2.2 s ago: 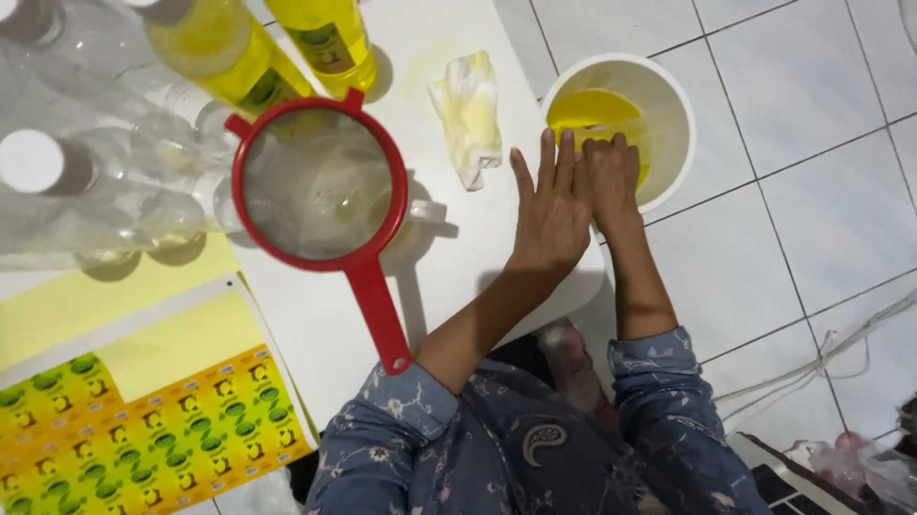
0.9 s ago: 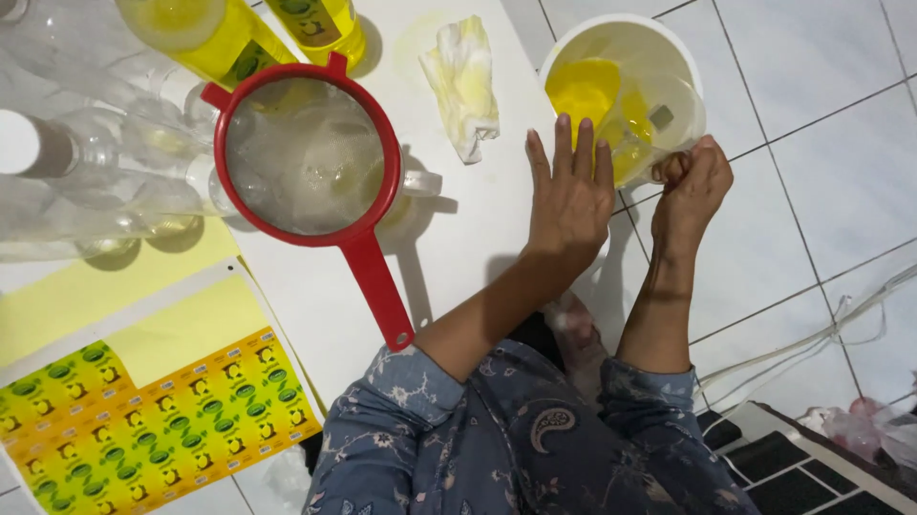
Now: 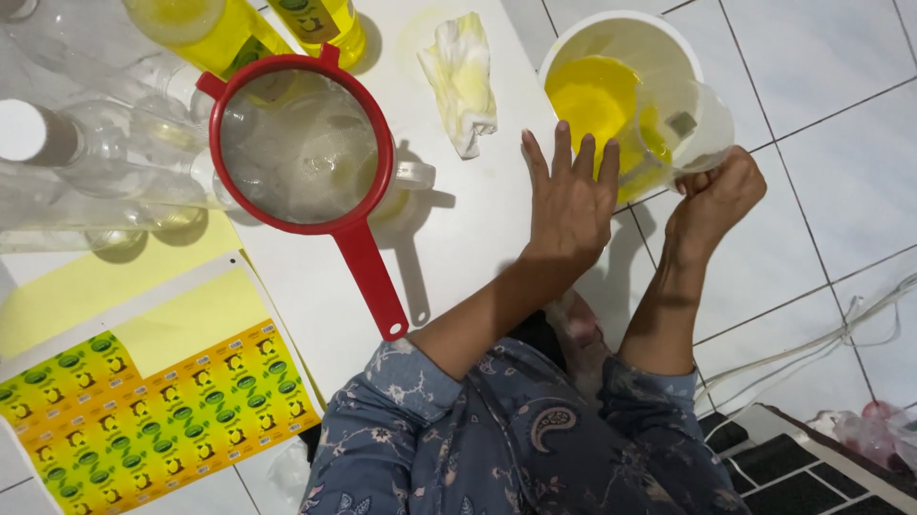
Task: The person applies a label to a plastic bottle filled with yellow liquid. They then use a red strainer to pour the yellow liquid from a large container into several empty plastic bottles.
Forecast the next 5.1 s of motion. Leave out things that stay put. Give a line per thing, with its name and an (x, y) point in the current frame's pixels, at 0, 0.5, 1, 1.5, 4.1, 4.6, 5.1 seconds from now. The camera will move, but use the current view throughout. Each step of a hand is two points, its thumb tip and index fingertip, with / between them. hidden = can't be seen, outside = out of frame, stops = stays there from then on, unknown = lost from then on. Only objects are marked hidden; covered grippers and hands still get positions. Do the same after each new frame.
red plastic strainer: (301, 145) (301, 145) (301, 145) (295, 145) (302, 115) (362, 159) (362, 160)
clear plastic pouring jug: (676, 130) (659, 128) (676, 141) (719, 45) hidden (575, 25) (565, 47)
left hand: (605, 194)/(609, 146) (604, 192)/(606, 149) (609, 224)/(619, 167) (433, 293)/(397, 264) (357, 267)/(387, 268) (381, 263)/(428, 269) (374, 266)/(432, 260)
right hand: (729, 158)/(713, 182) (707, 150)/(694, 174) (734, 154)/(724, 176) (815, 47)/(807, 61) unknown

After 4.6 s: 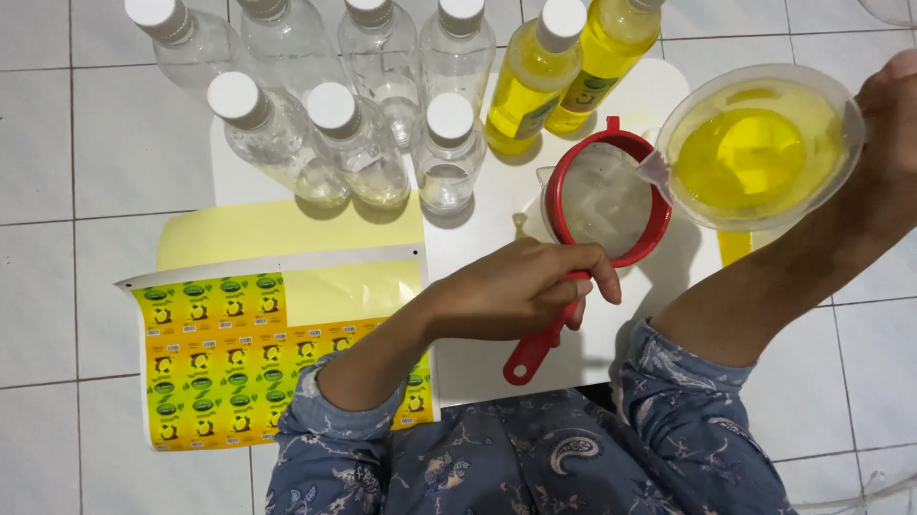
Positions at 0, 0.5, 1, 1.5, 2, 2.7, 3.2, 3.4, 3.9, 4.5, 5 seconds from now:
clear plastic pouring jug: (758, 147) (743, 161) (736, 164) (735, 165) (732, 165) (733, 165) (740, 169) stops
left hand: (575, 283)/(607, 301) (564, 283)/(609, 295) (574, 280)/(610, 299) (577, 282)/(612, 301) (577, 289)/(609, 292) (590, 263)/(536, 160) (571, 248)/(531, 173) (570, 247)/(528, 171) (569, 245)/(530, 175) (569, 245)/(530, 172) (569, 237)/(531, 168)
right hand: outside/(871, 93) (889, 78)/(856, 138) (868, 84)/(841, 123) (862, 92)/(840, 149) (856, 94)/(839, 132) (861, 90)/(836, 131) (875, 95)/(849, 155) (878, 96)/(849, 156) (882, 101)/(847, 152) (851, 91)/(844, 104) (847, 92)/(847, 92)

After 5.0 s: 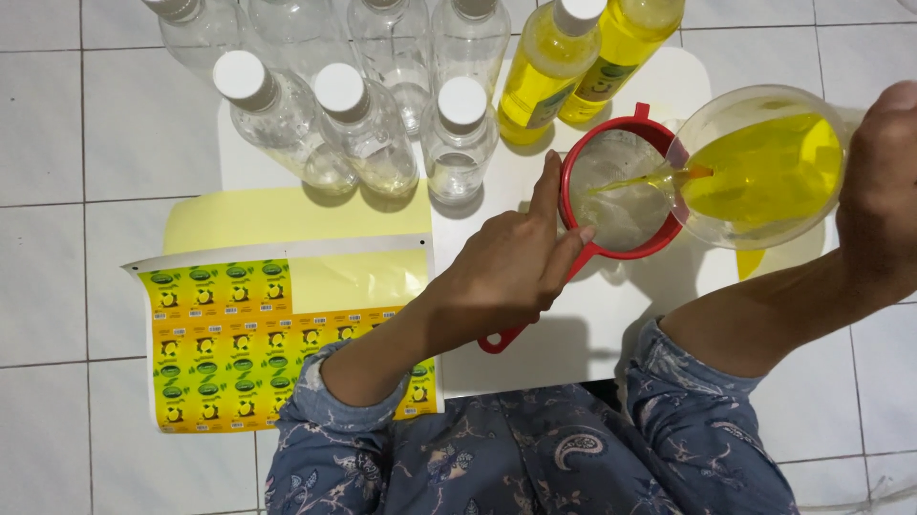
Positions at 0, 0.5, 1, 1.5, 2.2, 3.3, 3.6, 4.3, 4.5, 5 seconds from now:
right hand: (876, 87)/(877, 87) (863, 82)/(872, 93) (881, 85)/(880, 92) (874, 92)/(875, 92) (872, 96)/(874, 98) (902, 103)/(862, 158) (897, 101)/(866, 168) stops

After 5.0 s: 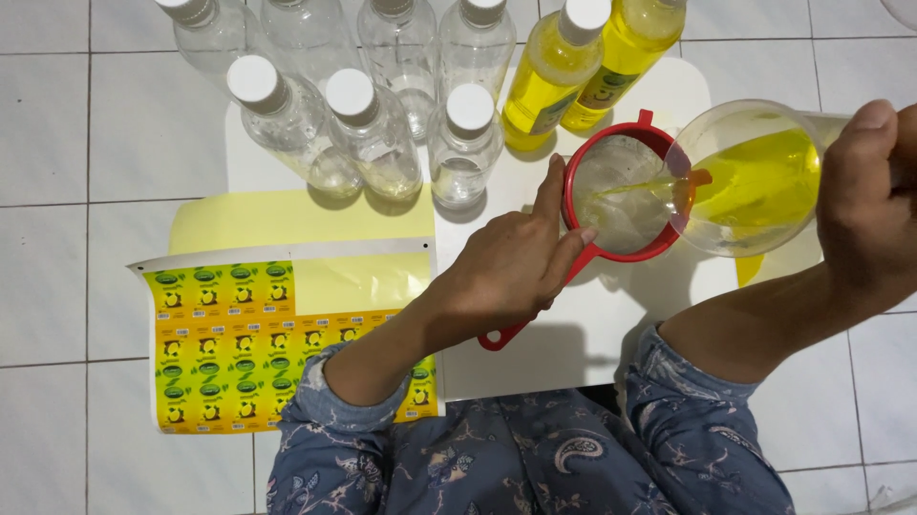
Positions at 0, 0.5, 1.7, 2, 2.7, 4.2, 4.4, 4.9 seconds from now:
right hand: (892, 110)/(861, 174) (889, 110)/(858, 170) (889, 112)/(858, 165) (885, 113)/(858, 166) (881, 116)/(856, 169) (860, 118)/(842, 156) (862, 118)/(841, 164) (844, 126)/(836, 171)

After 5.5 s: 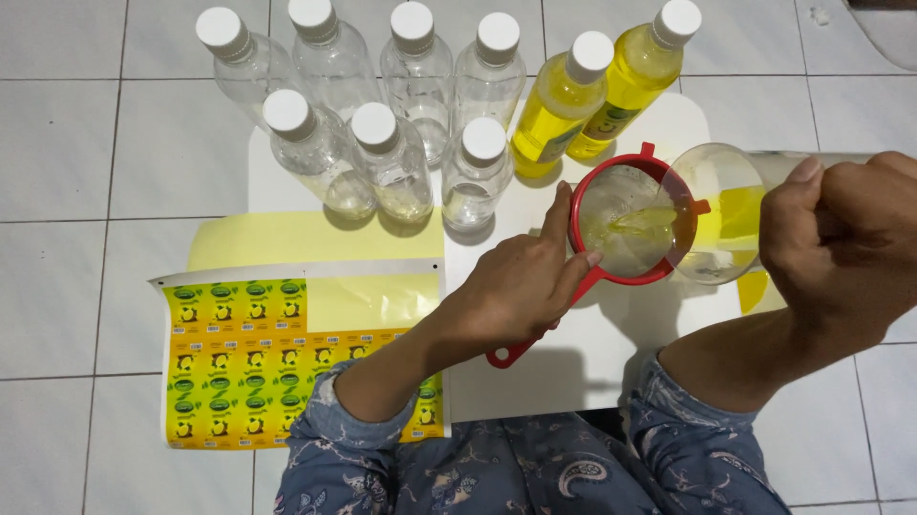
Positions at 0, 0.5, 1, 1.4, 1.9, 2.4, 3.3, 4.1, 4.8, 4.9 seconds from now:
red plastic strainer: (633, 219) (634, 219) (633, 219) (630, 220) (631, 217) (617, 212) (639, 197) stops
clear plastic pouring jug: (748, 205) (748, 197) (753, 180) (755, 175) (741, 189) (793, 187) (747, 247) (748, 269) (793, 275) (794, 280)
left hand: (590, 251)/(552, 187) (591, 254)/(555, 185) (590, 254)/(555, 185) (589, 256)/(559, 188) (582, 252)/(562, 182) (568, 249)/(531, 176) (711, 298)/(730, 268) (705, 298)/(711, 276) (746, 318)/(776, 277) (744, 323)/(775, 283)
right hand: (808, 164)/(805, 228) (791, 166)/(794, 244) (760, 168)/(760, 248) (710, 187)/(738, 258) (826, 145)/(804, 194) outside/(900, 203) (704, 254)/(715, 264) (762, 263)/(757, 273) (827, 310)/(806, 324) (823, 315)/(801, 326)

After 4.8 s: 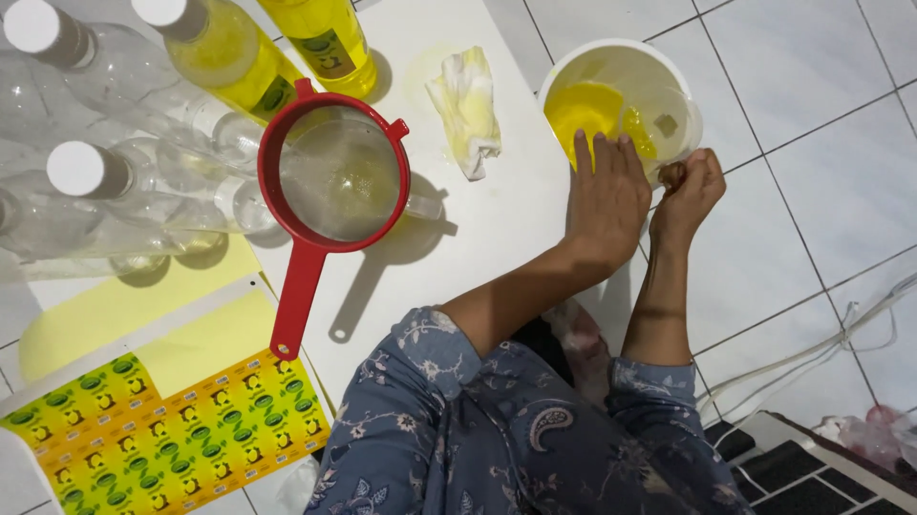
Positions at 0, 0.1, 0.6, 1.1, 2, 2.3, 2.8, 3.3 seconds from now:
clear plastic pouring jug: (658, 127) (661, 132) (675, 133) (670, 143) (742, 126) (746, 92) (657, 124) (669, 150)
left hand: (619, 195)/(628, 143) (619, 201)/(629, 149) (636, 215)/(640, 153) (662, 217)/(643, 173) (650, 215)/(665, 160) (637, 195)/(647, 123) (617, 191)/(603, 158) (634, 215)/(619, 198)
right hand: (700, 150)/(686, 172) (698, 156)/(682, 176) (718, 168)/(709, 188) (701, 171)/(700, 194) (822, 160)/(799, 178) (836, 123)/(807, 145) (706, 153)/(697, 170) (713, 177)/(705, 194)

